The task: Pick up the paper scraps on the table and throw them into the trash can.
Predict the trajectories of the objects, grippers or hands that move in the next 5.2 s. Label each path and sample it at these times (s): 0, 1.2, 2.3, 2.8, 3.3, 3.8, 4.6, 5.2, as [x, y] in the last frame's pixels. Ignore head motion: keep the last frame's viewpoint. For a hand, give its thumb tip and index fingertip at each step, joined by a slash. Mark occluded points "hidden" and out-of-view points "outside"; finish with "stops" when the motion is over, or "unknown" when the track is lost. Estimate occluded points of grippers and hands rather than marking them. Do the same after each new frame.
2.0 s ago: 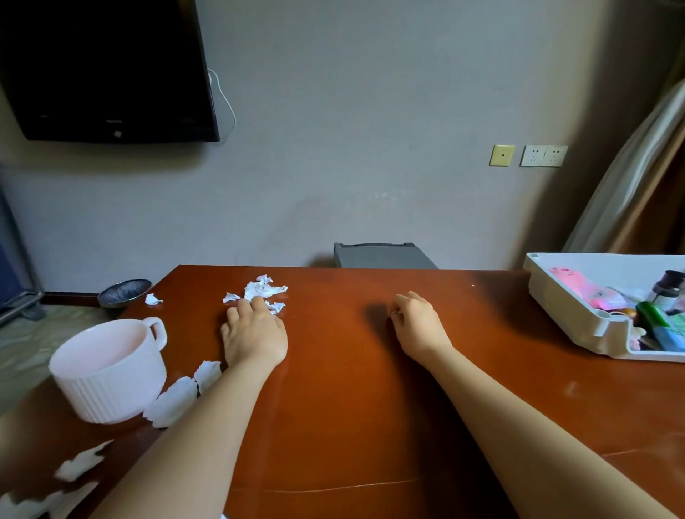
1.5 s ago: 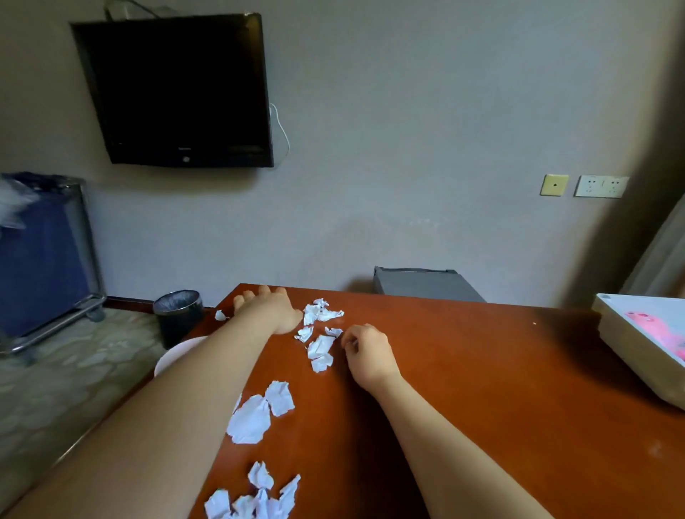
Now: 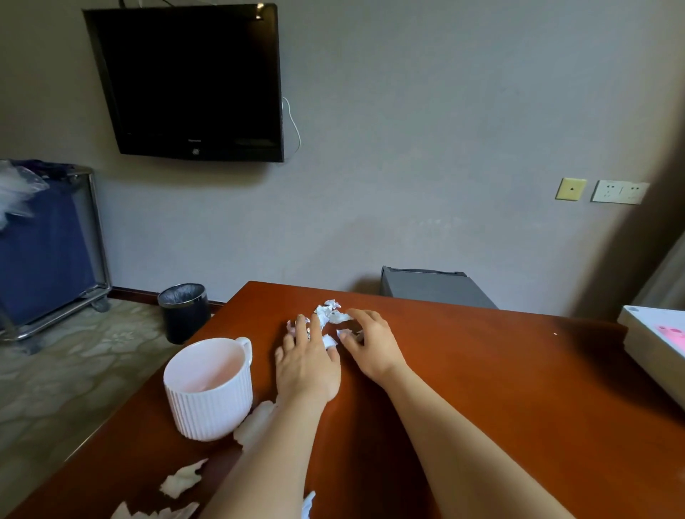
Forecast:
bunch of white paper scraps: [314, 333] [315, 327] hidden [356, 406] [366, 422] [470, 412] hidden hidden
bunch of white paper scraps: [333, 315] [329, 325] [356, 342] [379, 404] [391, 411] [507, 404] hidden hidden
left hand: [329, 338]/[311, 308] [313, 322]/[309, 311] [326, 328]/[331, 334] [368, 399]/[374, 376] [358, 409]/[362, 403] [479, 400]/[473, 409] unknown
right hand: [341, 330]/[346, 308] [329, 326]/[323, 330] [365, 335]/[353, 336] [379, 407]/[374, 389] [403, 421]/[391, 406] [511, 417]/[515, 405] unknown

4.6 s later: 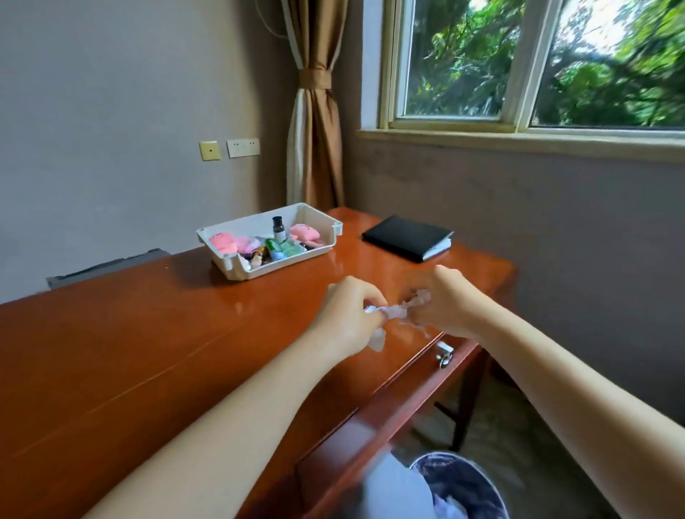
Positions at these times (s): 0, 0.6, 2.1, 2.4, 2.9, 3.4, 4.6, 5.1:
bunch of white paper scraps: [380, 320] [483, 409] hidden hidden hidden hidden hidden hidden
bunch of white paper scraps: [416, 304] [516, 402] hidden hidden hidden hidden hidden hidden
left hand: [391, 301]/[390, 303] [488, 398]/[488, 403] [478, 409]/[478, 408] [420, 390]/[415, 394] [194, 442]/[206, 427] outside outside unknown
right hand: [399, 319]/[397, 310] [512, 410]/[505, 404] [486, 400]/[479, 399] [438, 359]/[429, 364] [243, 396]/[236, 394] outside outside outside

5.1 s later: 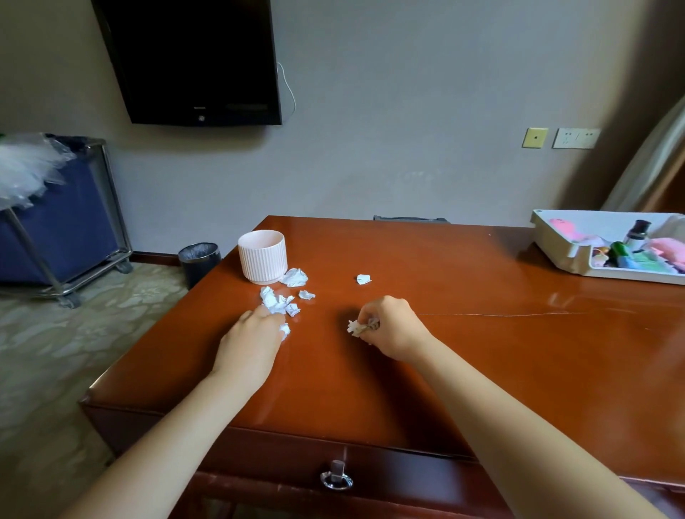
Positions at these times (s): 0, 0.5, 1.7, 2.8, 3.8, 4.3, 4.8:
bunch of torn white paper pieces: [298, 335] [337, 336] outside hidden hidden hidden hidden
crumpled white paper scraps: [361, 326] [422, 329] outside hidden hidden hidden hidden
narrow white paper scrap: [337, 327] [337, 327] [337, 327] [337, 327] [337, 327] [348, 331] [359, 335]
right hand: [361, 330]/[360, 321] [429, 329]/[421, 328] outside outside outside [522, 378]/[501, 359] [355, 332]/[356, 325]

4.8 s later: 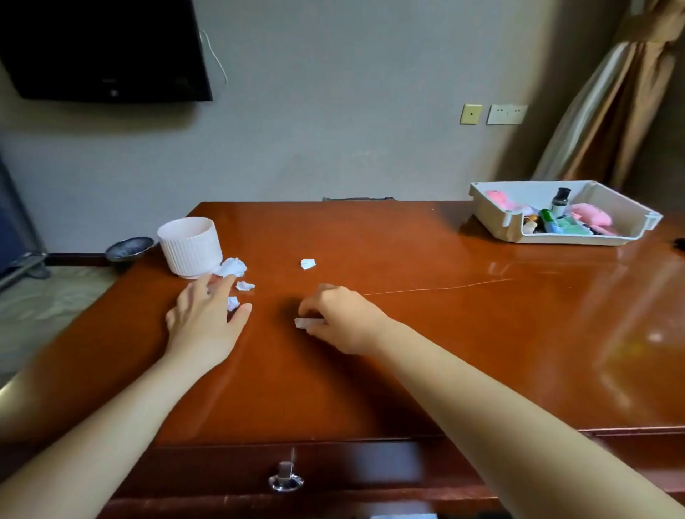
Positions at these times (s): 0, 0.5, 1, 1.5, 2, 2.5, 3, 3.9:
handful of white paper scraps: [232, 286] [229, 269] [245, 275] [248, 283] [281, 258] [572, 300] outside hidden
narrow white paper scrap: [308, 322] [289, 275] [292, 269] hidden hidden hidden hidden hidden
small white paper scrap: [308, 263] [304, 261] [300, 274] hidden hidden hidden hidden hidden
left hand: [244, 300]/[232, 273] [253, 276]/[231, 256] [256, 272]/[244, 283] [256, 274]/[249, 285] [306, 250]/[296, 276] [563, 294]/[559, 312] outside outside
right hand: [298, 321]/[300, 313] [296, 278]/[300, 273] [289, 273]/[287, 272] [289, 281]/[292, 283] [347, 268]/[356, 277] [588, 302]/[588, 310] outside outside

